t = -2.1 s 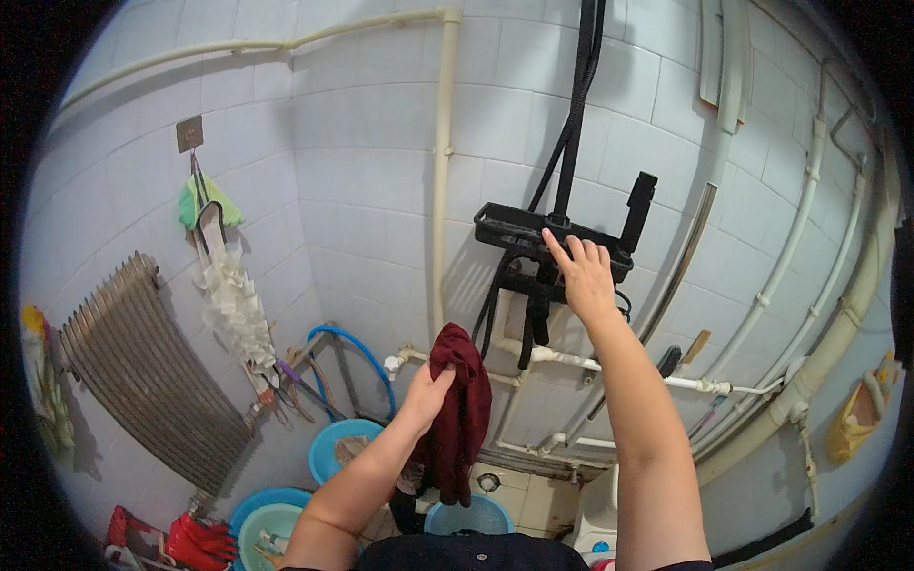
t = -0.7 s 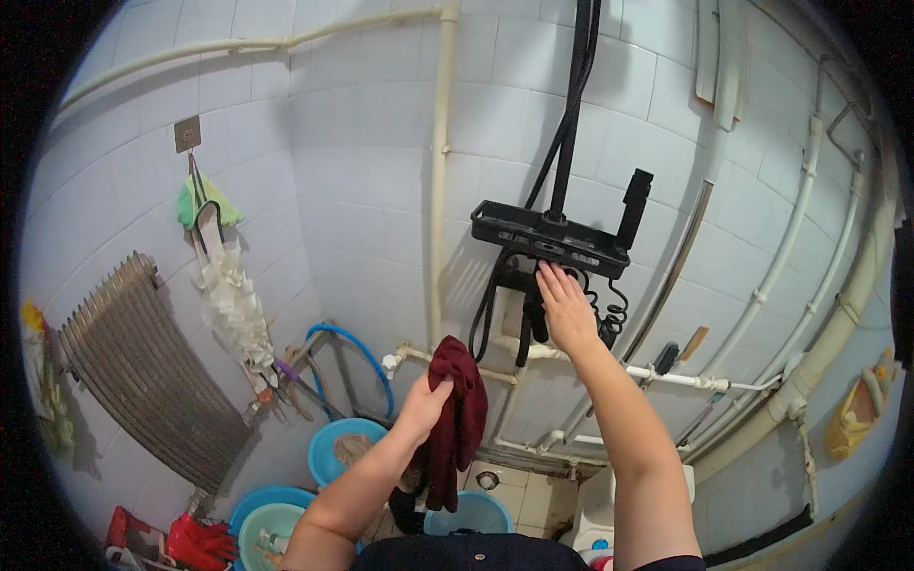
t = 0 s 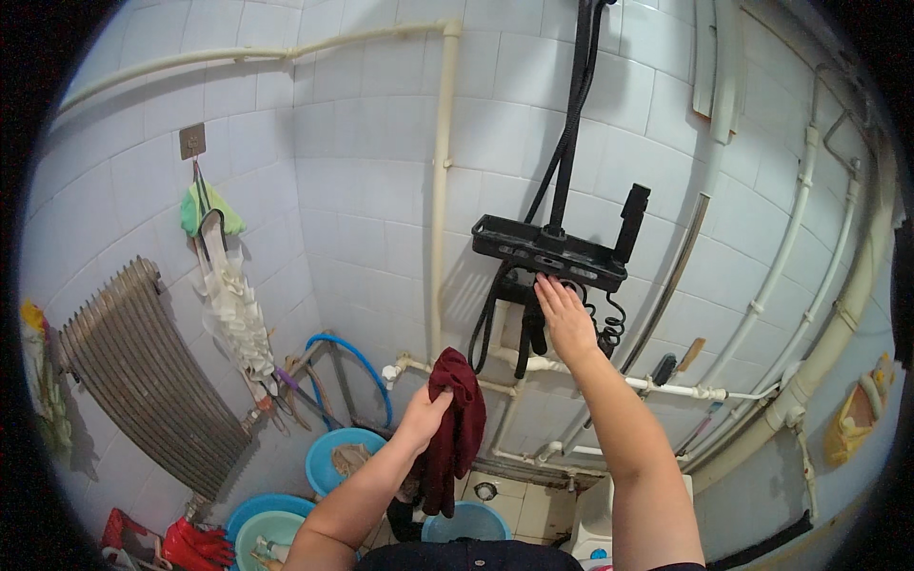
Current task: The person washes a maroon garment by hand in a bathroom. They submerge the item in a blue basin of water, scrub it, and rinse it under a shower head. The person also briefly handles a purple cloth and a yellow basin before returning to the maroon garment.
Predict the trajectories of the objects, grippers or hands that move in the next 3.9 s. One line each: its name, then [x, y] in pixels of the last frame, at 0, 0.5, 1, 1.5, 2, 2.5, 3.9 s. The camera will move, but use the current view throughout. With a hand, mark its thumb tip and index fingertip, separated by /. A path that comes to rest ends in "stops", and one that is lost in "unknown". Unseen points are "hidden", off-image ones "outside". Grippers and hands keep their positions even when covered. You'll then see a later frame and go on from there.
maroon garment: [454, 425] [453, 440] [460, 434] [477, 444] [491, 457] [497, 454] [522, 449]
left hand: [451, 388]/[458, 381] [450, 395]/[457, 390] [462, 392]/[468, 382] [493, 401]/[502, 392] [499, 414]/[510, 406] [521, 422]/[530, 404] [520, 464]/[515, 439]
right hand: [554, 317]/[541, 283] [563, 383]/[561, 352] [543, 427]/[542, 402] [496, 464]/[501, 403] [506, 455]/[503, 410] [497, 451]/[500, 414] [517, 455]/[521, 435]

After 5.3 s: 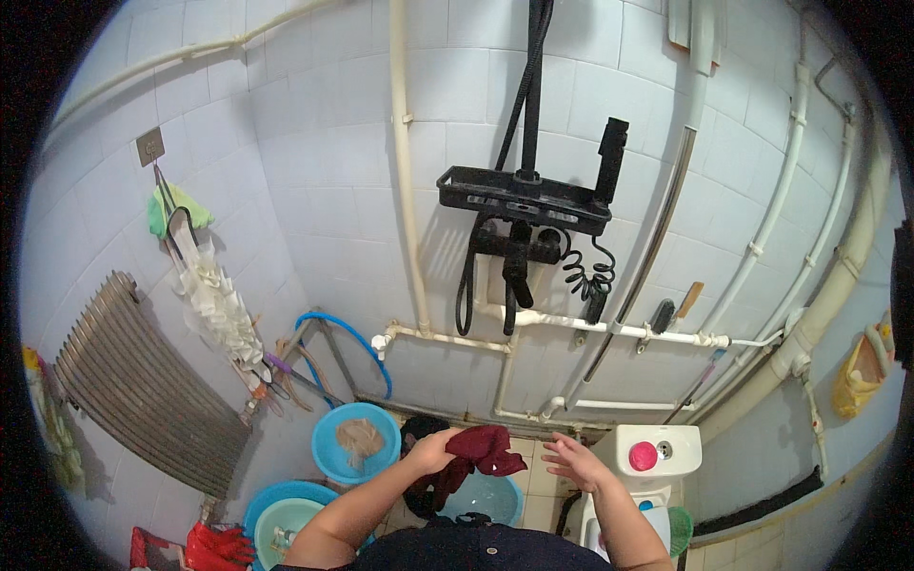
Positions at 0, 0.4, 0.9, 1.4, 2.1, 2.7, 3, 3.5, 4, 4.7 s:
maroon garment: [476, 455] [467, 453] [462, 454] [478, 467] [525, 494] [545, 458] [541, 441] [517, 436] [522, 469] [531, 473]
left hand: [463, 455]/[465, 434] [454, 454]/[460, 434] [444, 456]/[452, 437] [460, 473]/[465, 454] [524, 492]/[525, 473] [519, 480]/[514, 449] [485, 407]/[502, 404] [475, 407]/[495, 404] [484, 420]/[526, 443] [508, 434]/[530, 436]
right hand: [559, 443]/[555, 434] [546, 435]/[534, 433] [528, 464]/[519, 460] [566, 477]/[555, 473] [529, 494]/[533, 460] [562, 458]/[552, 440] [620, 441]/[601, 436] [576, 434]/[552, 424] [506, 493]/[505, 474] [568, 442]/[547, 434]

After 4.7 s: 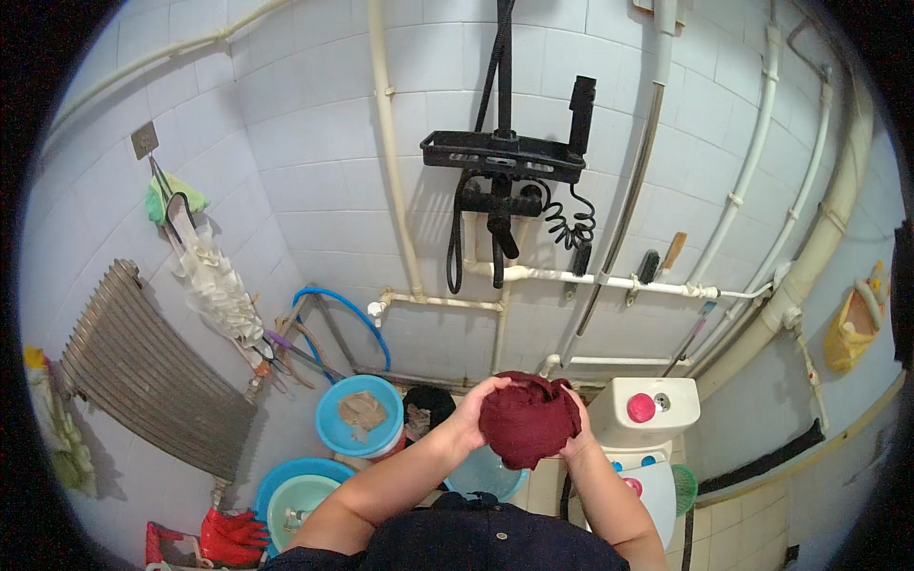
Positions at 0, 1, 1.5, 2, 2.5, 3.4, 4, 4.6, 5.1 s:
maroon garment: [528, 418] [530, 420] [525, 391] [525, 421] [495, 420] [513, 470] [514, 523] [532, 439] [539, 503]
left hand: [502, 378]/[523, 379] [544, 375]/[531, 375] [500, 346]/[507, 333] [519, 400]/[521, 389] [481, 394]/[488, 392] [484, 448]/[488, 450] [436, 513]/[434, 507] [491, 461]/[493, 462] [497, 495]/[497, 496]
right hand: [562, 386]/[540, 379] [537, 379]/[524, 381] [558, 377]/[541, 362] [544, 395]/[541, 386] [519, 411]/[521, 401] [528, 457]/[530, 454] [523, 516]/[527, 514] [553, 440]/[539, 437] [556, 497]/[545, 498]

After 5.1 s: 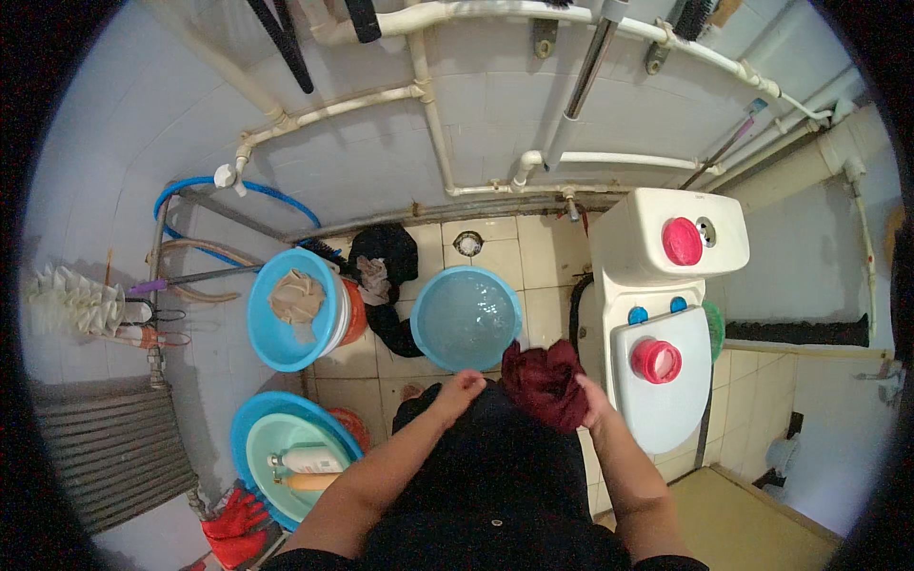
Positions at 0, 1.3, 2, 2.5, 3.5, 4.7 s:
maroon garment: [546, 384] [496, 422] [481, 323] [472, 320] [461, 341] [435, 328]
left hand: [487, 384]/[487, 383] [454, 444]/[460, 446] [457, 302]/[461, 297] [446, 304]/[459, 299] [451, 336]/[449, 317] [405, 317]/[415, 303]
right hand: [568, 375]/[553, 374] [491, 406]/[492, 406] [484, 318]/[479, 310] [475, 311]/[472, 306] [476, 327]/[476, 310] [518, 413]/[520, 410]

